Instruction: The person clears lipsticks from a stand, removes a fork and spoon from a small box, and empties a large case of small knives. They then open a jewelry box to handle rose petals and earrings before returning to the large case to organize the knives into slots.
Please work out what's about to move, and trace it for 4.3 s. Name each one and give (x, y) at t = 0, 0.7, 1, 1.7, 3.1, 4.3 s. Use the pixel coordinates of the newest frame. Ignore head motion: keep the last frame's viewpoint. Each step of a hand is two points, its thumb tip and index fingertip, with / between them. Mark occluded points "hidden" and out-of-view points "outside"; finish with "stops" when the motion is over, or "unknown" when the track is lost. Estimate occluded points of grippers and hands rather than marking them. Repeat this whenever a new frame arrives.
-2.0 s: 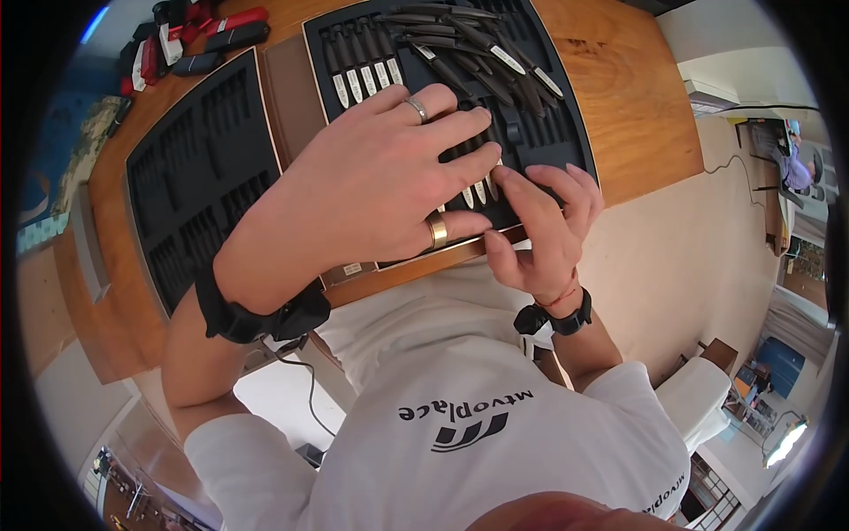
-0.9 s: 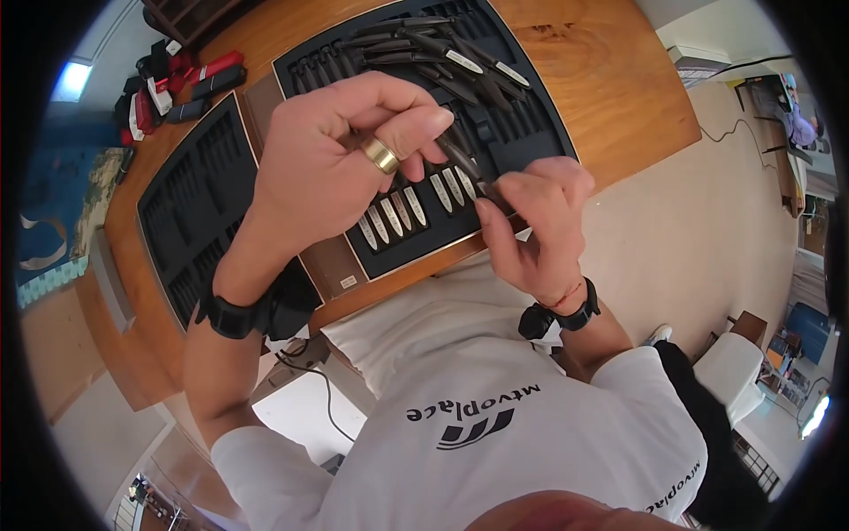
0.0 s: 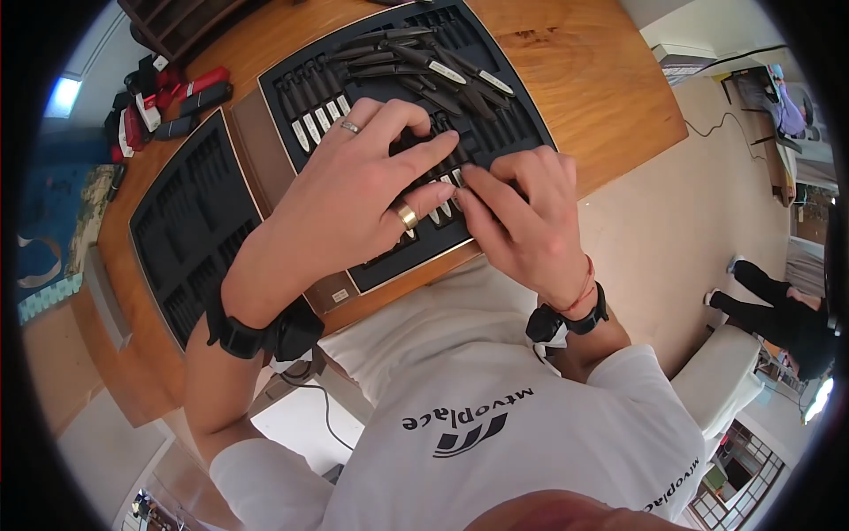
small dark-handled knife 1: (452, 167) (469, 174) stops
small dark-handled knife 2: (480, 73) (480, 73) (478, 71) (491, 147) (494, 160) (494, 160)
small dark-handled knife 3: (432, 64) (432, 64) (432, 64) (432, 64) (508, 101) (504, 148)
left hand: (436, 193)/(452, 138) (442, 206)/(448, 144) (447, 227)/(438, 148) (447, 236)/(449, 137) (456, 172)/(453, 148) (462, 195)/(483, 131)
right hand: (469, 201)/(471, 177) (489, 123)/(497, 99) (505, 89)/(511, 83) (507, 185)/(505, 162) (542, 142)/(547, 146) (523, 174)/(524, 164)

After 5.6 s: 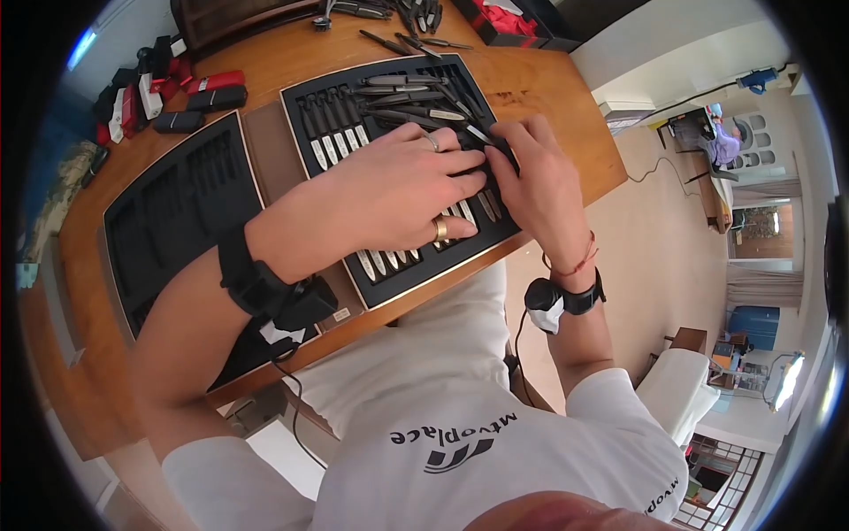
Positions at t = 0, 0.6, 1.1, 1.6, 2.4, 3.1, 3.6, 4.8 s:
small dark-handled knife 4: (470, 127) (507, 178) (498, 187) stops
small dark-handled knife 5: (464, 93) (464, 93) (464, 93) (464, 93) (489, 119) (513, 174) (509, 180) (507, 185)
left hand: (462, 233)/(472, 181) (462, 229)/(473, 182) (465, 230)/(478, 180) (475, 233)/(487, 181) (465, 227)/(489, 181) (472, 230)/(496, 161) (469, 231)/(486, 171) (466, 224)/(487, 173)
right hand: (497, 148)/(497, 135) (524, 212)/(532, 203) (512, 224)/(516, 209) (503, 229)/(507, 212) (496, 127)/(507, 116) (516, 203)/(521, 188) (503, 233)/(512, 203) (507, 214)/(513, 186)

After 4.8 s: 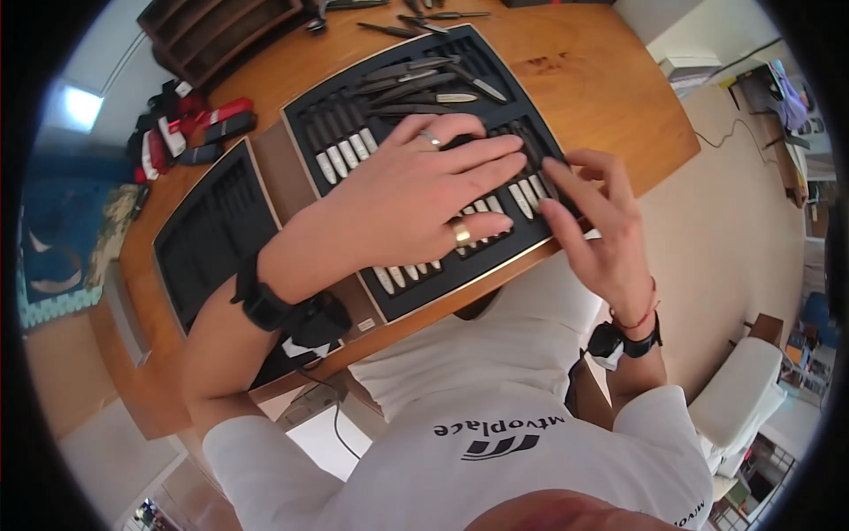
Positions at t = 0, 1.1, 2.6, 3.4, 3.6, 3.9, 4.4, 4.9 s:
small dark-handled knife 6: (475, 81) (591, 156) (542, 152) (547, 155) (551, 164) stops
left hand: (492, 226)/(514, 162) (492, 220)/(513, 164) (485, 226)/(517, 161) (488, 224)/(512, 154) (485, 224)/(515, 152) (481, 222)/(515, 155) (480, 188)/(494, 159) (473, 150)/(478, 146)
right hand: (545, 208)/(550, 174) (577, 193)/(591, 186) (543, 201)/(563, 168) (543, 205)/(565, 173) (547, 228)/(571, 191) (531, 235)/(552, 211) (527, 246)/(551, 215) (521, 250)/(544, 216)

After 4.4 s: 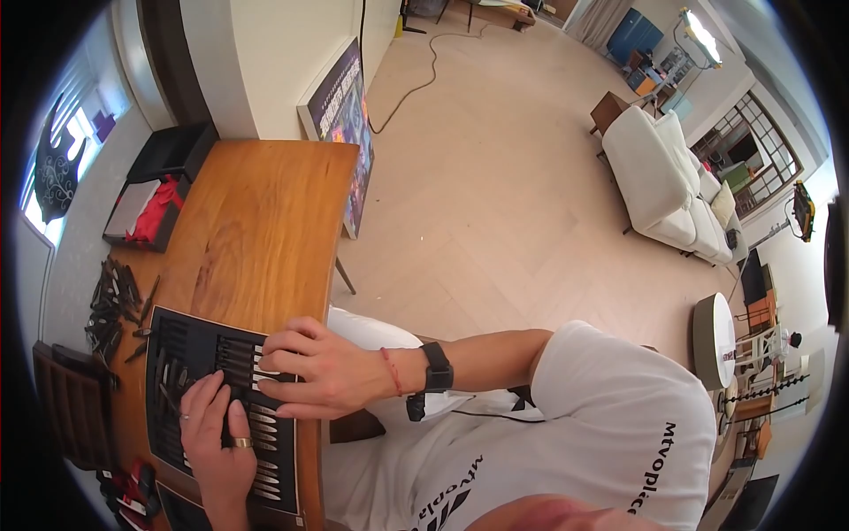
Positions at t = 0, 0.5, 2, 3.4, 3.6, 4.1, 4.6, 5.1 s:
small dark-handled knife 7: hidden hidden hidden (129, 363) (124, 368) (125, 389) (137, 403) (127, 395)
bunch of small dark-handled knives: (171, 382) (173, 385) (167, 405) (159, 394) (159, 393) (155, 403) (154, 416) (154, 416)
left hand: (236, 411)/(224, 388) (206, 404)/(208, 396) (152, 417)/(144, 392) (132, 401)/(146, 403) (130, 402)/(143, 402) (120, 413)/(123, 401) (123, 405)/(123, 400) (135, 394)/(142, 389)
right hand: (283, 413)/(269, 386) (284, 418)/(268, 390) (164, 381)/(162, 374) (130, 365)/(133, 366) (116, 353)/(121, 359) (124, 364)/(133, 373) (143, 396)/(148, 401) (151, 400)/(161, 402)

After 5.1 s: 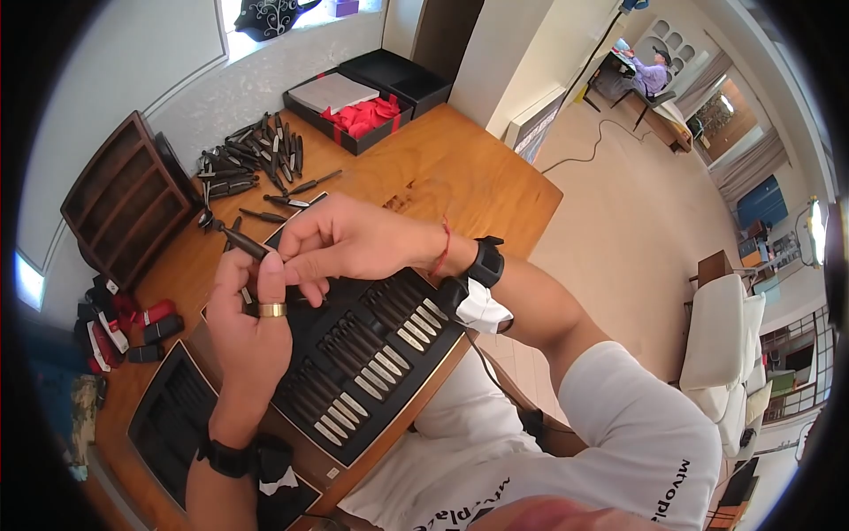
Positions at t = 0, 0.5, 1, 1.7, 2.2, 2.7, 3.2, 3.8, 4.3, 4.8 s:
small dark-handled knife 7: (256, 250) (259, 251) (251, 252) (339, 249) (344, 245) stops
small dark-handled knife 8: hidden hidden hidden hidden hidden hidden (303, 205) (303, 210) (326, 229) (340, 254)
bunch of small dark-handled knives: (275, 293) (275, 293) (275, 293) (304, 295) (300, 276) (302, 288) (296, 275) (276, 281) stops
left hand: (266, 256)/(273, 257) (256, 254)/(271, 264) (268, 257)/(274, 259) (302, 276)/(301, 260) (315, 292)/(312, 264) (321, 305)/(317, 290) (319, 310)/(317, 296) (281, 264)/(275, 250) (287, 270)/(283, 256) (286, 271)/(276, 251)
right hand: (287, 277)/(293, 285) (288, 283)/(294, 294) (280, 252)/(286, 269) (317, 216)/(332, 221) (332, 224)/(341, 212) (329, 217)/(339, 215) (302, 219)/(320, 225) (318, 182)/(314, 181) (326, 228)/(331, 227) (344, 251)/(352, 240)

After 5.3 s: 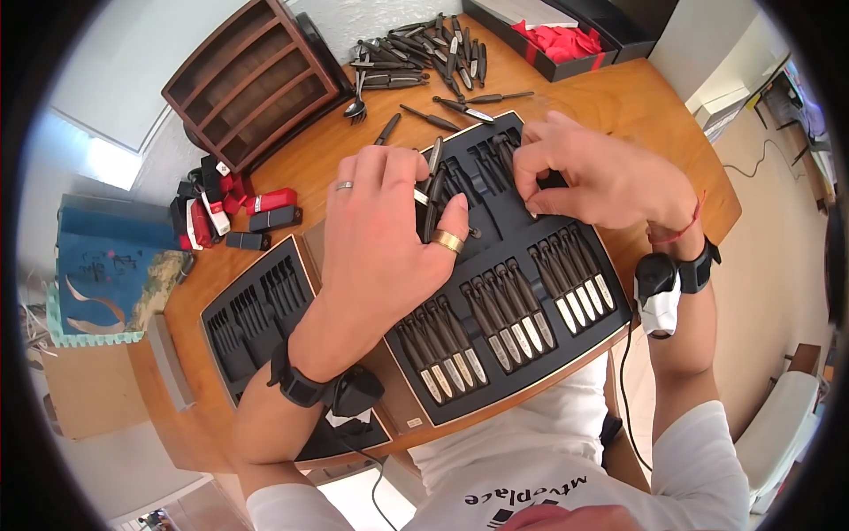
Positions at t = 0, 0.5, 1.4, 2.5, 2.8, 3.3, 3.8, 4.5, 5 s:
small dark-handled knife 9: hidden hidden (505, 170) (487, 172) (488, 173) (491, 174) (511, 193) (502, 202) (500, 211)
bunch of small dark-handled knives: (430, 192) (426, 184) (451, 193) (443, 175) (444, 183) (436, 194) (426, 189) (443, 200) (455, 205)
left hand: (448, 204)/(421, 173) (426, 200)/(406, 197) (469, 223)/(483, 184) (480, 238)/(484, 192) (463, 225)/(467, 187) (449, 205)/(449, 179) (441, 199)/(436, 164) (445, 203)/(429, 174) (444, 215)/(446, 184)
right hand: (537, 203)/(544, 198) (508, 177)/(513, 163) (502, 134)/(504, 141) (503, 185)/(520, 178) (503, 180)/(524, 174) (506, 180)/(524, 182) (507, 161)/(517, 156) (511, 187)/(517, 181) (508, 200)/(510, 195)

